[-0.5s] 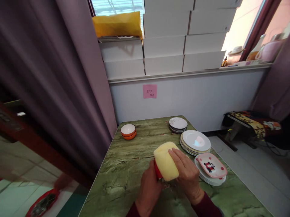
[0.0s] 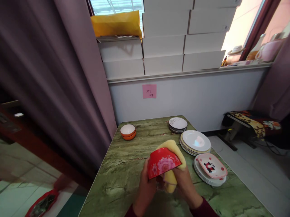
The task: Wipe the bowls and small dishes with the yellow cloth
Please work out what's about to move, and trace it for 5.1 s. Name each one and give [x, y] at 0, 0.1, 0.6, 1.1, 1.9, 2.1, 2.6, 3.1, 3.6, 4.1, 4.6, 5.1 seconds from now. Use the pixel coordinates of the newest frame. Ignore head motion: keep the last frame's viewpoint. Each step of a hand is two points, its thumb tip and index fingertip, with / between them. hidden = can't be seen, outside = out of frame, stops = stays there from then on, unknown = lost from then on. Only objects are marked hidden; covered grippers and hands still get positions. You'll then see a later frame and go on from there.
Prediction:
red floral bowl with white inside: [163, 163] [162, 163] [165, 161] [157, 168] [161, 162] [158, 169] [160, 159] [160, 165] [157, 175] [157, 164] [158, 176] [159, 166]
yellow cloth: [174, 166] [172, 170] [178, 156] [166, 163] [174, 159] [166, 163] [170, 168] [172, 160] [164, 168] [164, 177] [164, 166] [170, 169]
left hand: [158, 167]/[156, 160] [157, 166]/[155, 159] [162, 172]/[158, 159] [159, 176]/[160, 165] [160, 169]/[150, 154] [162, 178]/[154, 156] [162, 172]/[155, 159] [164, 172]/[152, 154] [167, 182]/[152, 152] [156, 168]/[142, 153] [164, 181]/[153, 155] [159, 171]/[142, 153]
right hand: [167, 161]/[167, 156] [167, 164]/[166, 157] [178, 161]/[177, 150] [174, 164]/[169, 152] [171, 163]/[170, 156] [173, 165]/[169, 153] [167, 157]/[165, 157] [169, 164]/[169, 157] [170, 169]/[166, 158] [161, 164]/[155, 165] [172, 169]/[167, 157] [165, 166]/[165, 161]

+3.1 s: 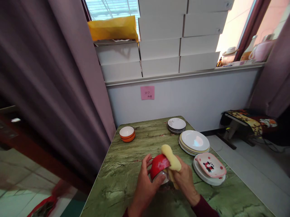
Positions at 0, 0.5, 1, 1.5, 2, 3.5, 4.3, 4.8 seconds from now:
red floral bowl with white inside: [160, 166] [157, 176] [157, 165] [158, 178] [158, 168] [157, 168] [155, 174] [155, 165]
yellow cloth: [172, 161] [163, 169] [164, 179] [164, 167] [170, 170] [165, 180] [161, 164] [164, 175]
left hand: [163, 174]/[151, 156] [167, 183]/[151, 154] [156, 170]/[142, 155] [164, 183]/[153, 157] [159, 172]/[142, 155] [158, 174]/[141, 155] [161, 178]/[150, 155] [155, 171]/[139, 153]
right hand: [169, 165]/[168, 158] [169, 170]/[166, 159] [161, 165]/[155, 166] [171, 170]/[166, 158] [164, 167]/[165, 163] [160, 171]/[156, 170] [169, 165]/[164, 154] [160, 163]/[156, 162]

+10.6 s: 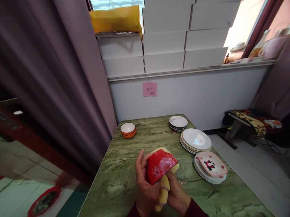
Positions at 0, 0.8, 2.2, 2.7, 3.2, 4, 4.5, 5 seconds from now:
red floral bowl with white inside: [161, 165] [157, 170] [157, 173] [161, 166] [161, 163] [159, 167] [160, 162] [156, 176]
yellow cloth: [165, 182] [165, 162] [165, 164] [167, 181] [172, 166] [172, 156] [167, 176] [163, 164]
left hand: [162, 169]/[142, 151] [163, 176]/[152, 152] [164, 178]/[152, 154] [163, 174]/[145, 153] [159, 170]/[147, 151] [162, 172]/[144, 155] [158, 171]/[147, 153] [166, 177]/[151, 154]
right hand: [161, 166]/[152, 168] [171, 163]/[168, 151] [171, 165]/[168, 152] [163, 167]/[155, 166] [167, 162]/[166, 160] [164, 165]/[165, 155] [163, 165]/[160, 162] [170, 165]/[166, 153]

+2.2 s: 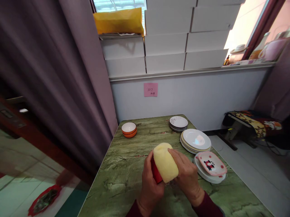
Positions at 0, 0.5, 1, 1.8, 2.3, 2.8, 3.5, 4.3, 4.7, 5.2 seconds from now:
red floral bowl with white inside: [157, 171] [162, 164] [162, 161] [160, 165] [161, 160] [157, 174] [161, 162] [154, 168] [159, 162] [160, 162]
yellow cloth: [165, 162] [167, 179] [173, 165] [172, 155] [167, 174] [163, 163] [165, 182] [164, 162] [165, 178] [171, 164]
left hand: [164, 175]/[153, 152] [164, 171]/[146, 151] [159, 168]/[148, 149] [162, 170]/[145, 153] [159, 169]/[148, 151] [166, 175]/[152, 152] [160, 168]/[146, 150] [164, 173]/[146, 150] [160, 168]/[143, 149] [158, 169]/[147, 148]
right hand: [171, 163]/[169, 151] [163, 165]/[156, 165] [167, 161]/[166, 159] [164, 163]/[165, 154] [163, 163]/[160, 160] [170, 163]/[166, 152] [160, 168]/[153, 166] [169, 163]/[165, 150] [161, 165]/[154, 166] [165, 163]/[165, 161]

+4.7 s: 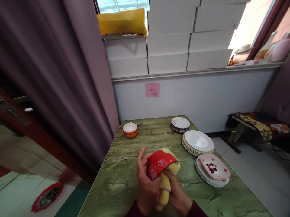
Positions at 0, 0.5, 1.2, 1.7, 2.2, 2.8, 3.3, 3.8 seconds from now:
red floral bowl with white inside: [160, 163] [161, 163] [160, 166] [161, 164] [158, 175] [162, 164] [161, 164] [156, 170]
yellow cloth: [166, 179] [172, 166] [172, 155] [165, 184] [164, 163] [165, 186] [174, 161] [166, 165]
left hand: [161, 170]/[144, 149] [159, 171]/[148, 149] [164, 171]/[145, 151] [159, 168]/[148, 151] [164, 177]/[154, 153] [162, 169]/[144, 150] [160, 174]/[151, 150] [164, 176]/[149, 151]
right hand: [162, 167]/[155, 167] [167, 164]/[166, 162] [166, 164]/[168, 152] [160, 169]/[155, 168] [172, 165]/[168, 152] [162, 170]/[153, 172] [169, 165]/[168, 160] [171, 166]/[168, 154]

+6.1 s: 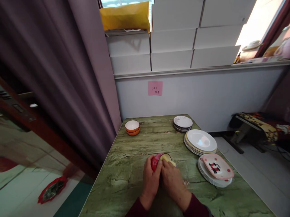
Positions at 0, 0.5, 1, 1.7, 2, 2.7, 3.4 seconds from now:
red floral bowl with white inside: [160, 162] [161, 164] [159, 169] [154, 167] [155, 168] [159, 177] [159, 168]
yellow cloth: [167, 160] [176, 194] [176, 176] [160, 169] [164, 173] [166, 158] [165, 159]
left hand: [160, 161]/[156, 156] [156, 161]/[154, 158] [156, 158]/[157, 158] [156, 161]/[155, 159] [155, 160]/[154, 157] [155, 158]/[156, 158] [152, 159]/[153, 156]
right hand: [163, 172]/[158, 167] [172, 187]/[164, 182] [178, 167]/[172, 157] [163, 177]/[161, 162] [164, 178]/[164, 162] [169, 174]/[163, 160] [165, 169]/[157, 159]

